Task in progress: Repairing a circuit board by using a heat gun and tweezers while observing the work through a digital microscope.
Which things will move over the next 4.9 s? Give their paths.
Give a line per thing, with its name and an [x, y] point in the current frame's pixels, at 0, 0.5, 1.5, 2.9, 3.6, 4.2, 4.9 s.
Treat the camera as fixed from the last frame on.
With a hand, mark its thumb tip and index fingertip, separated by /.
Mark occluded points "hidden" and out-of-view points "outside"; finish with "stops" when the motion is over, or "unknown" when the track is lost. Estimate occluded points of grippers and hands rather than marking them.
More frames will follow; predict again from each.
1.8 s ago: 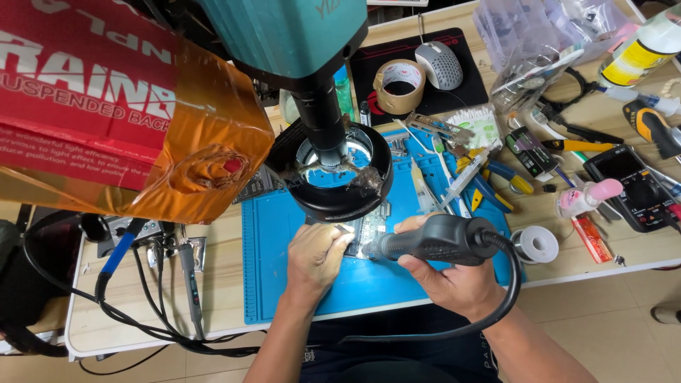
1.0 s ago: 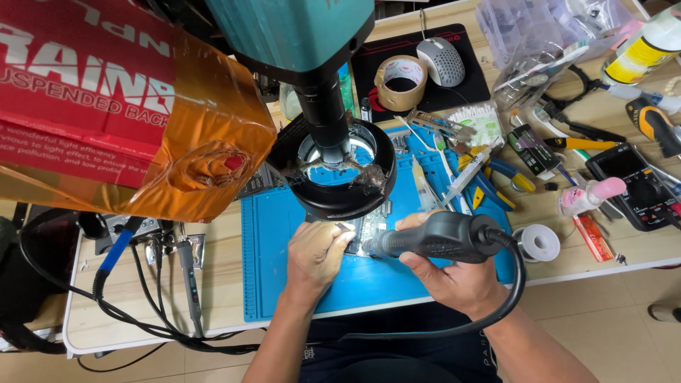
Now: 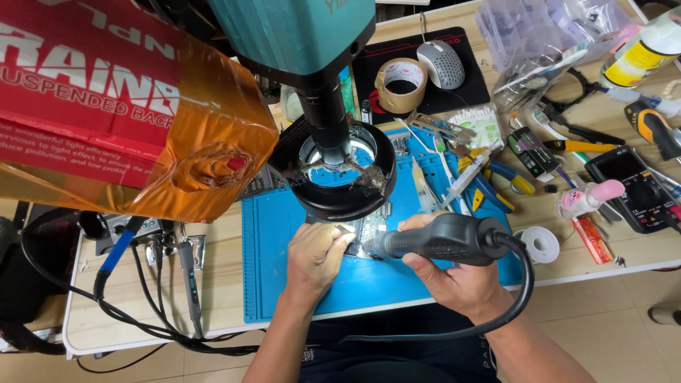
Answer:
right hand: [402, 255]/[416, 219] [406, 261]/[408, 234] stops

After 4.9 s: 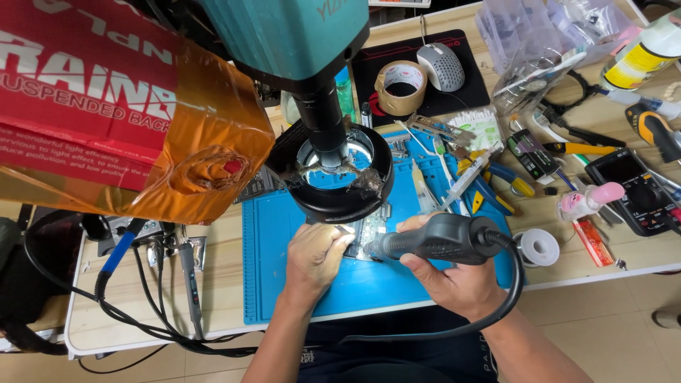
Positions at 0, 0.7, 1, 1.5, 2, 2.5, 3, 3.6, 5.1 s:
black heat gun: [442, 239] [440, 241] [440, 241] [441, 242] [441, 241] [441, 241] [440, 240] [440, 241] [528, 289]
right hand: [407, 260]/[408, 234] [405, 262]/[405, 234] [406, 261]/[406, 235] [406, 261]/[406, 233] [405, 260]/[407, 231] [406, 261]/[406, 233] [405, 260]/[406, 232] [404, 262]/[407, 234] [493, 324]/[548, 316]

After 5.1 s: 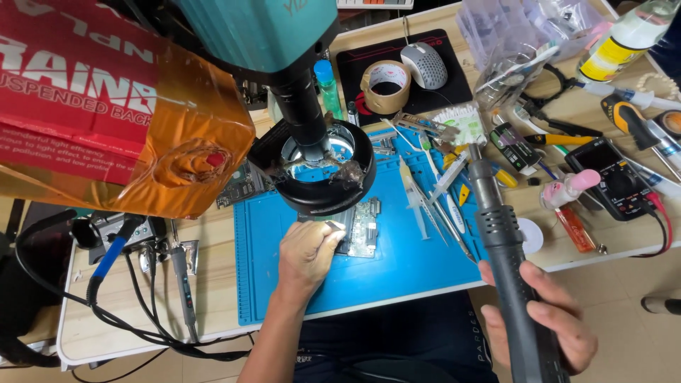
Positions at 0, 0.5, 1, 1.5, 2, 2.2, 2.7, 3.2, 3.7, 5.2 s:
black heat gun: [511, 274] [487, 275] [481, 278] [480, 278] [481, 276] [483, 275] [483, 280] [480, 280] [476, 281] [476, 294]
right hand: [480, 311]/[529, 299] [464, 317]/[504, 304] [458, 322]/[495, 303] [457, 320]/[495, 303] [457, 318]/[496, 299] [456, 316]/[498, 300] [456, 314]/[502, 300] [454, 315]/[499, 302] [451, 315]/[495, 302] [454, 338]/[489, 320]

